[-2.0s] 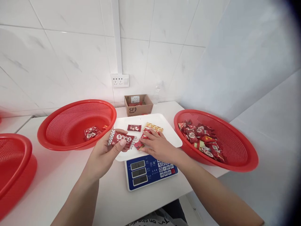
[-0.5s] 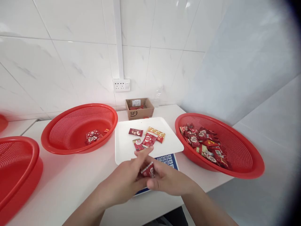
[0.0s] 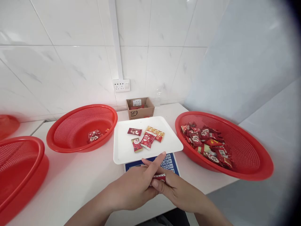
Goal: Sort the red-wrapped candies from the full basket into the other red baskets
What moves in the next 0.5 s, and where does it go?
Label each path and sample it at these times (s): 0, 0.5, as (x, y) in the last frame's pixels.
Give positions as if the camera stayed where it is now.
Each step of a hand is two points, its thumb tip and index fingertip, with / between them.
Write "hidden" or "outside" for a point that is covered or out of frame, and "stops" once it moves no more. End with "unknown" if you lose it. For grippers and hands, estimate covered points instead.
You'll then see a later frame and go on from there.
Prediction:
dark red candy with checkered ends: (159, 178) (201, 144)
left hand: (159, 189)/(164, 155) (152, 146)/(153, 141)
right hand: (151, 183)/(140, 163) (196, 141)/(193, 136)

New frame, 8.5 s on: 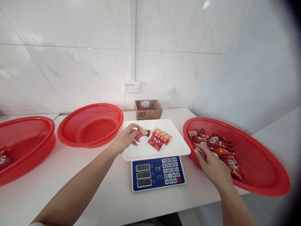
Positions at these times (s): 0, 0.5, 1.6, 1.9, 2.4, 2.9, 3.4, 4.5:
dark red candy with checkered ends: (201, 153) (164, 148) (200, 141) (194, 144) stops
small maroon oblong candy: (147, 132) (147, 132) (147, 132) (147, 133) (114, 120) (94, 140) stops
small red candy with gold ends: (140, 134) (151, 147) (92, 132) (92, 132) (92, 132) (92, 132) hidden hidden
crimson packet with white ends: (156, 143) (156, 143) (156, 143) (156, 143) (156, 143) (159, 146) (111, 116) (106, 119)
left hand: (139, 132)/(141, 130) (159, 144)/(157, 145) (114, 128)/(112, 123) (143, 137)/(148, 131) (117, 119)/(117, 118) (153, 147)/(164, 145) (109, 115)/(110, 111) (110, 117)/(108, 112)
right hand: (197, 150)/(196, 146) (160, 144)/(159, 148) (193, 137)/(192, 137) (189, 141)/(188, 138) stops

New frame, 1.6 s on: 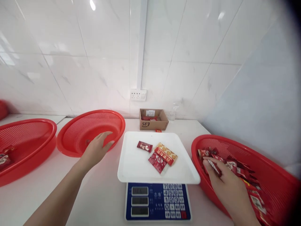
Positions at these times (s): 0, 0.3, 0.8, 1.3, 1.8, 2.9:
dark red candy with checkered ends: (214, 168) (205, 169) stops
small maroon oblong candy: (144, 146) (148, 148) (114, 129) (91, 149) stops
crimson packet with white ends: (159, 162) (159, 162) (159, 162) (161, 166) (111, 124) (106, 128)
left hand: (113, 139)/(112, 133) (144, 152)/(150, 145) (117, 129)/(118, 128) (154, 168)/(167, 166) (108, 125)/(111, 119) (109, 127)/(109, 121)
right hand: (205, 162)/(202, 160) (199, 164)/(197, 159) (199, 165)/(196, 159) stops

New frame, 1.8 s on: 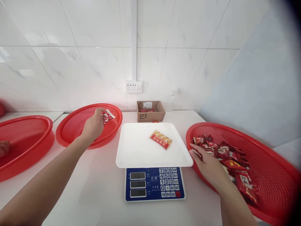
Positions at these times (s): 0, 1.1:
crimson packet with white ends: (107, 117) (102, 120)

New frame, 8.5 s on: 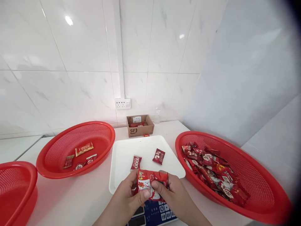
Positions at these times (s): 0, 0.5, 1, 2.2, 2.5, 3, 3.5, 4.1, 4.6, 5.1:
large red cartoon packet: (152, 184) (148, 181) (153, 181) (151, 177) (152, 179) (146, 175) (113, 163) (127, 163) (127, 164) (124, 166)
left hand: (152, 190)/(152, 177) (149, 179)/(147, 174) (153, 183)/(152, 173) (152, 179)/(151, 180) (150, 180)/(150, 180) (143, 174)/(145, 169) (117, 166)/(114, 155) (127, 162)/(127, 153) (129, 166)/(126, 155) (127, 167)/(124, 155)
right hand: (150, 181)/(149, 186) (152, 179)/(143, 178) (151, 178)/(143, 176) (148, 182)/(146, 190) (149, 183)/(143, 189) (148, 182)/(141, 186) (201, 172)/(194, 173) (194, 174)/(180, 156) (194, 163)/(187, 154) (196, 159)/(189, 155)

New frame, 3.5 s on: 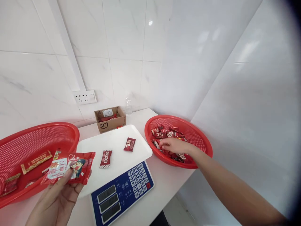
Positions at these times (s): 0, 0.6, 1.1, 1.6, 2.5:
large red cartoon packet: (70, 168) (86, 163) (85, 165) (83, 168) (78, 176)
small bright red candy: hidden hidden hidden (159, 134) (128, 134)
left hand: (75, 170)/(70, 159) (85, 162)/(86, 152) (87, 165)/(85, 154) (86, 168)/(84, 156) (80, 176)/(78, 160)
right hand: (163, 148)/(159, 150) (160, 151)/(149, 140) (159, 142)/(155, 136) (161, 139)/(156, 137) (128, 135)/(125, 129)

